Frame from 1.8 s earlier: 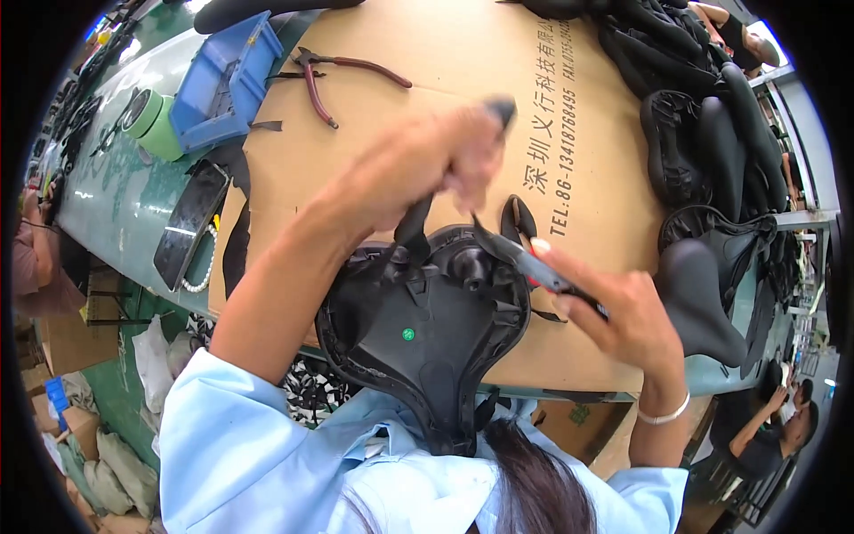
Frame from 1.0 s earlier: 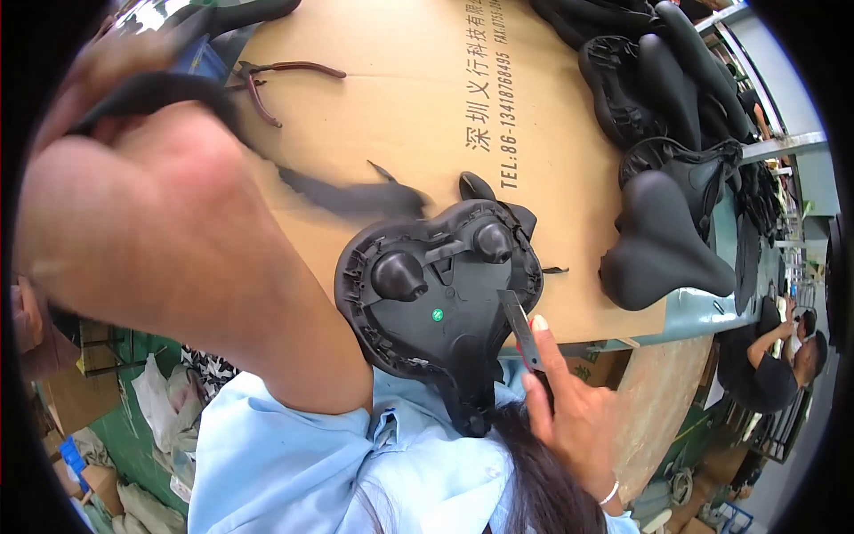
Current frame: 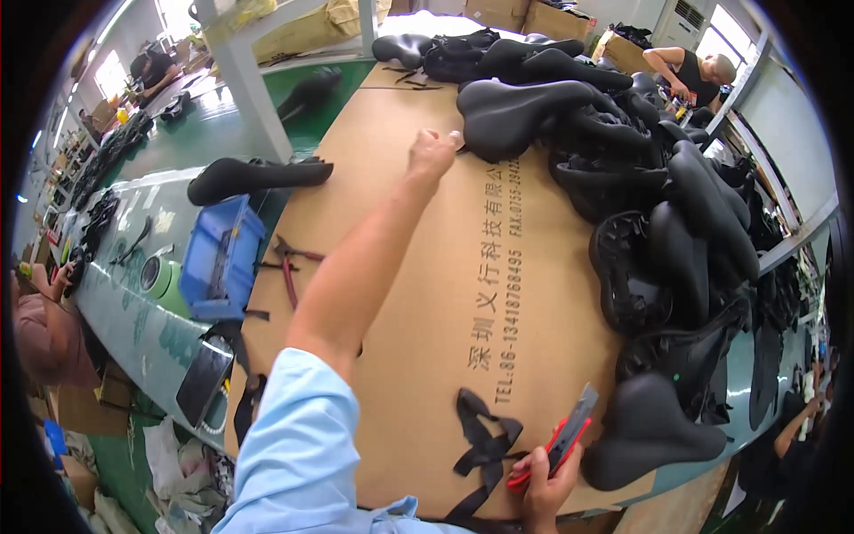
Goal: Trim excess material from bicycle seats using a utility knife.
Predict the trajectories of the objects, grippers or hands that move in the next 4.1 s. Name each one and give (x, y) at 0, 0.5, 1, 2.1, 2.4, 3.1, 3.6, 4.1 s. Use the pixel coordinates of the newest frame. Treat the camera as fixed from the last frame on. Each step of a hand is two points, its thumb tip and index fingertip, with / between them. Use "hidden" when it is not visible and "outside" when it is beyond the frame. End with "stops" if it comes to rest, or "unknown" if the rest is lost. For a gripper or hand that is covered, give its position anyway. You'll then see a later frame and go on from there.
red utility knife: (560, 441) (552, 449) (547, 456) (493, 466) (504, 513) (497, 497) (536, 495) (504, 484)
black bicycle seat: (514, 113) (487, 146) (416, 409) (402, 411) (407, 431) (419, 406) (416, 395) (429, 412)
left hand: (454, 131)/(432, 134) (461, 135)/(462, 138) (367, 374)/(403, 380) (445, 447)/(425, 450) (394, 428)/(390, 424) (432, 456)/(429, 447) (454, 462)/(446, 452) (501, 411)/(495, 405)
right hand: (538, 449)/(554, 430) (531, 455)/(546, 439) (528, 470)/(551, 442) (511, 487)/(504, 451) outside/(517, 502) (508, 513)/(480, 490) (566, 513)/(528, 491) (510, 489)/(508, 447)

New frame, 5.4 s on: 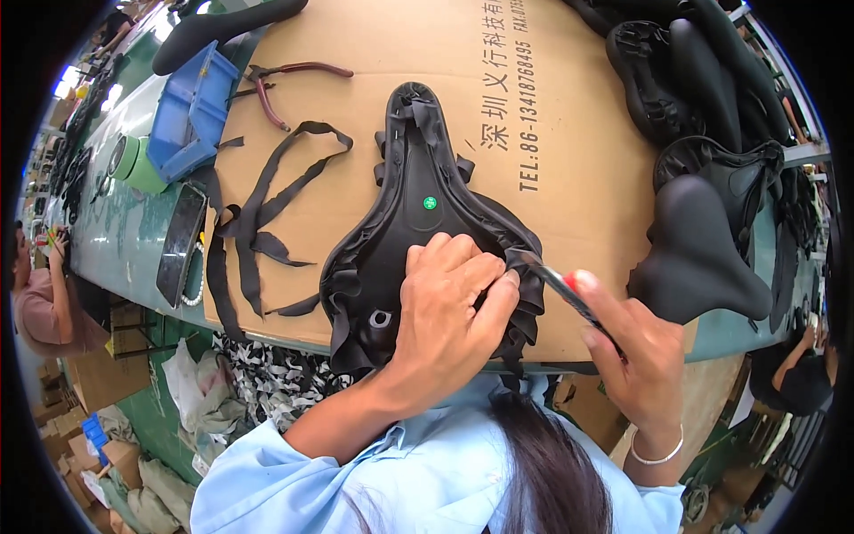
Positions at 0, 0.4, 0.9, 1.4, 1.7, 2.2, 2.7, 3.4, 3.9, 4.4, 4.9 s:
red utility knife: (567, 294) (557, 341) (547, 202) (517, 263) (539, 237) (515, 287) (557, 209) (549, 340) (633, 165) (598, 268) (592, 256)
black bicycle seat: (427, 240) (433, 231) (396, 208) (426, 170) (421, 182) (414, 159) (450, 300) (459, 312) (439, 240) outside outside
black bicycle seat: hidden hidden hidden hidden hidden hidden hidden hidden (625, 6) (625, 6) outside
black strip of seat cover: (514, 263) (474, 269) (506, 159) (481, 21) (470, 123) (441, 87) (397, 181) (309, 142) (301, 162) stops
left hand: (508, 281)/(495, 287) (439, 260)/(444, 276) (496, 158)/(466, 152) outside (463, 153)/(460, 135) (442, 35)/(426, 49) (380, 130)/(398, 206) unknown
right hand: (596, 327)/(594, 265) (553, 382)/(571, 328) (554, 237)/(547, 179) (515, 297)/(541, 229) (549, 265)/(546, 204) (508, 313)/(532, 248) (576, 229)/(543, 181) (558, 387)/(572, 326) (575, 219)/(631, 160) (572, 284)/(585, 262) (570, 268)/(579, 257)

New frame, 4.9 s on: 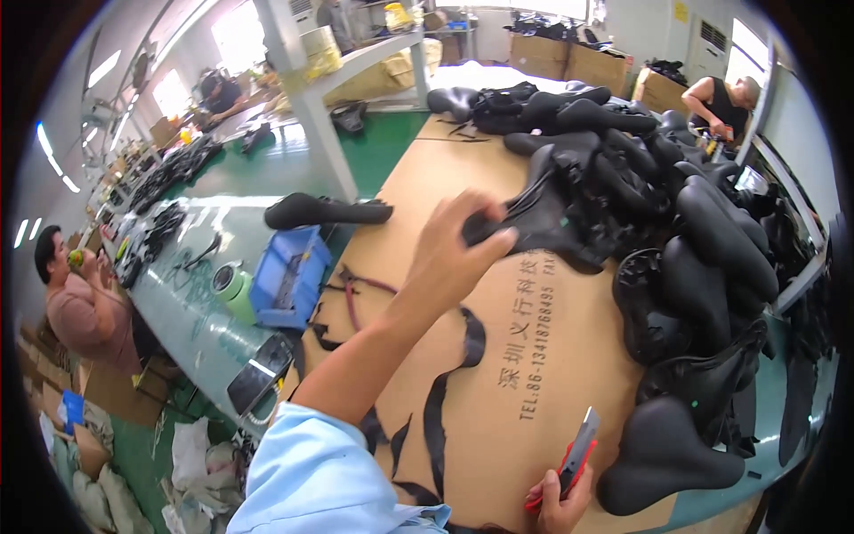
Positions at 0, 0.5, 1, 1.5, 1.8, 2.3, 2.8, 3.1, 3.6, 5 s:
red utility knife: (574, 461) (567, 448) (573, 470) (549, 475) (540, 519) (551, 533) (594, 506) (583, 470) (549, 497) (545, 511)
black bicycle seat: (554, 220) (475, 419) (486, 425) (477, 428) (478, 427) (484, 423) (484, 423) (482, 427) (475, 415) (480, 437)
left hand: (512, 243)/(496, 227) (507, 529)/(512, 511) (525, 439)/(513, 437) (512, 453)/(501, 453) (508, 456)/(499, 451) (467, 407)/(472, 407) (500, 516)/(504, 506) (479, 462)/(491, 452) (487, 438)/(486, 432) (536, 370)/(535, 356)
right hand: (552, 470)/(565, 460) (547, 473)/(566, 447) (566, 490)/(588, 458) (560, 498)/(564, 464) outside/(557, 507) outside/(568, 523) (567, 512)/(602, 485) (552, 489)/(585, 465) (548, 515)/(544, 483) (523, 531)/(525, 503)

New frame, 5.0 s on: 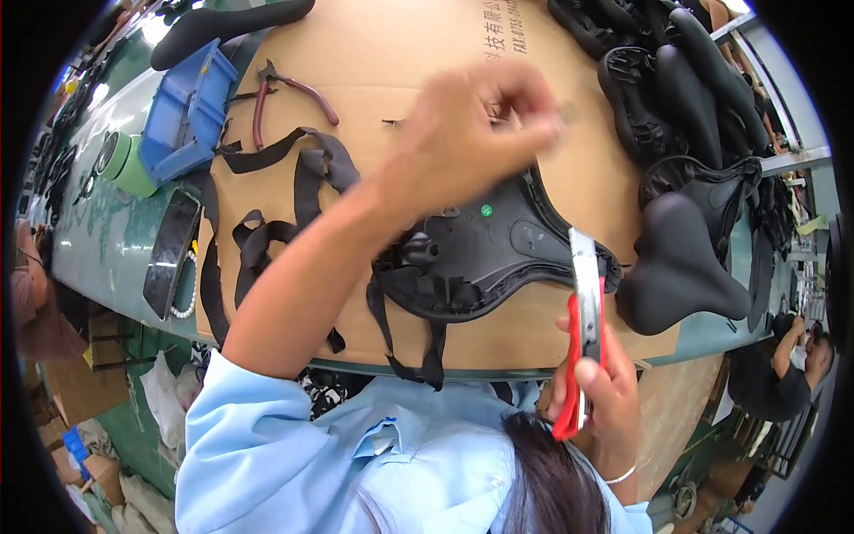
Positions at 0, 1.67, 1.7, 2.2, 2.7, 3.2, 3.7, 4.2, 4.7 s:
red utility knife: (582, 334) (557, 334) (558, 335) (547, 263) (546, 269) (535, 283) (597, 238) (562, 319) (541, 358)
black bicycle seat: (480, 234) (444, 240) (446, 241) (420, 224) (454, 198) (428, 181) (468, 265) (441, 329) (441, 329)
black strip of seat cover: hidden (476, 267) (477, 268) (510, 166) (535, 85) (501, 130) (435, 164) (372, 140) (385, 196)
left hand: (552, 123)/(542, 109) (434, 220)/(439, 252) (435, 225)/(430, 261) (520, 136)/(506, 151) (558, 77)/(549, 87) (498, 89)/(483, 97) (393, 125)/(400, 181) outside/(333, 86) (320, 158)/(313, 153)
right hand: (566, 367)/(548, 326) (558, 362)/(569, 307) (556, 362)/(573, 308) (546, 285)/(553, 229) (545, 294)/(563, 238) (536, 309)/(538, 257) (610, 263)/(592, 214) (580, 349)/(567, 285) (547, 396)/(559, 339)

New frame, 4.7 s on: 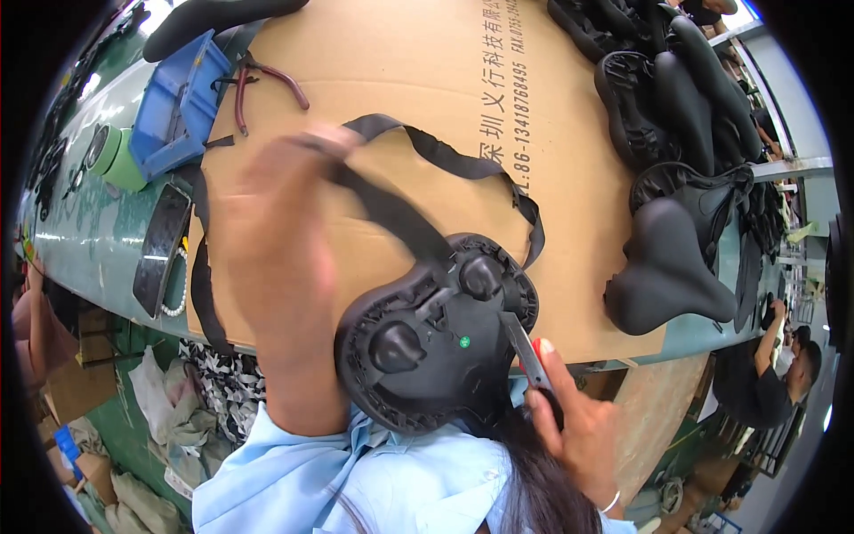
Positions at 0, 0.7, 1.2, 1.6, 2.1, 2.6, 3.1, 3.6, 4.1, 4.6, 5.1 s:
red utility knife: (531, 363) (654, 231) (557, 286) (548, 276) (567, 275) (530, 188) (527, 165) (574, 221) (566, 292) (555, 352) (550, 345)
black bicycle seat: (440, 340) outside outside outside outside hidden hidden hidden hidden hidden hidden
black bicycle seat: (576, 29) (576, 29) (583, 18) (590, 16) (472, 38) (453, 184) (449, 196) (462, 192) (468, 189) (491, 223) (464, 213)
black strip of seat cover: (380, 200) (301, 216) stops
left hand: (316, 164)/(308, 158) outside (614, 36)/(592, 37) (623, 65)/(616, 38) (438, 105)/(409, 67) (465, 193)/(455, 185) (502, 182)/(481, 179) (507, 192)/(494, 200) (514, 192)/(506, 188) (479, 141)/(490, 151) (471, 271)/(465, 261)
right hand: (536, 400)/(550, 345) (627, 240)/(645, 210) (536, 304)/(550, 283) (526, 296)/(547, 269) (546, 292)/(562, 268) (524, 227)/(551, 179) (522, 207)/(532, 172) (575, 248)/(588, 192) (582, 316)/(575, 266) (560, 387)/(586, 342) (549, 365)/(566, 326)

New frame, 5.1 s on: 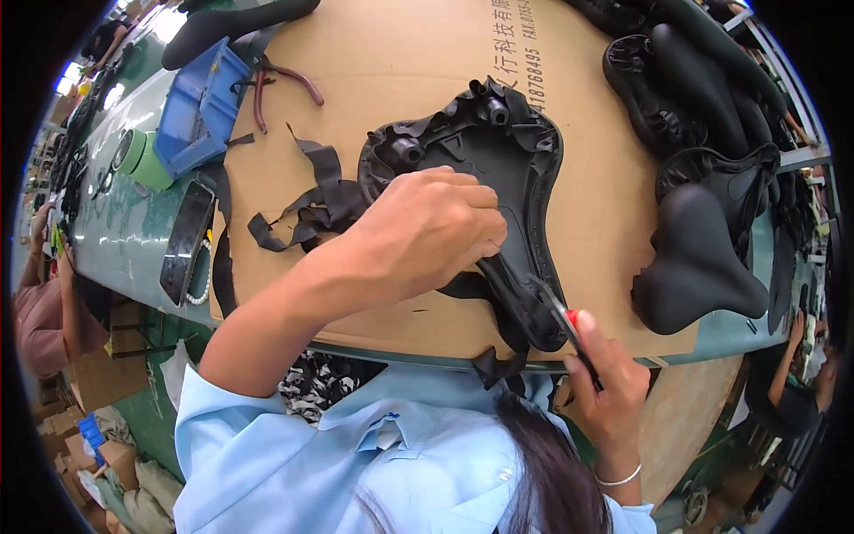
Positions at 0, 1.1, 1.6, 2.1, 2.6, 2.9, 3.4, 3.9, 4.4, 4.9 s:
red utility knife: (571, 331) (548, 334) (574, 282) (571, 187) (553, 288) (568, 262) (569, 265) (564, 243) (571, 263) (539, 300)
black bicycle seat: (480, 194) (483, 217) (484, 217) (420, 236) (433, 236) (437, 215) (457, 200) (437, 224) (434, 212) (418, 183)
black strip of seat cover: hidden hidden hidden hidden (473, 218) (504, 233) (550, 131) (537, 161) (513, 146) (489, 114)
left hand: (487, 250)/(481, 241) (551, 232)/(541, 222) (513, 165)/(511, 147) (483, 240)/(462, 236) (425, 201)/(412, 241) (471, 220)/(471, 237) (559, 85)/(529, 112) (533, 167)/(501, 146) (513, 138)/(512, 134) (491, 82)/(473, 88)
right hand: (571, 353)/(587, 309) (564, 338)/(555, 284) (555, 294)/(552, 265) (573, 224)/(576, 181) (578, 347)/(559, 276) (589, 309)/(584, 247) (557, 301)/(582, 239) (568, 272)/(579, 213) (583, 292)/(569, 227) (536, 316)/(548, 253)

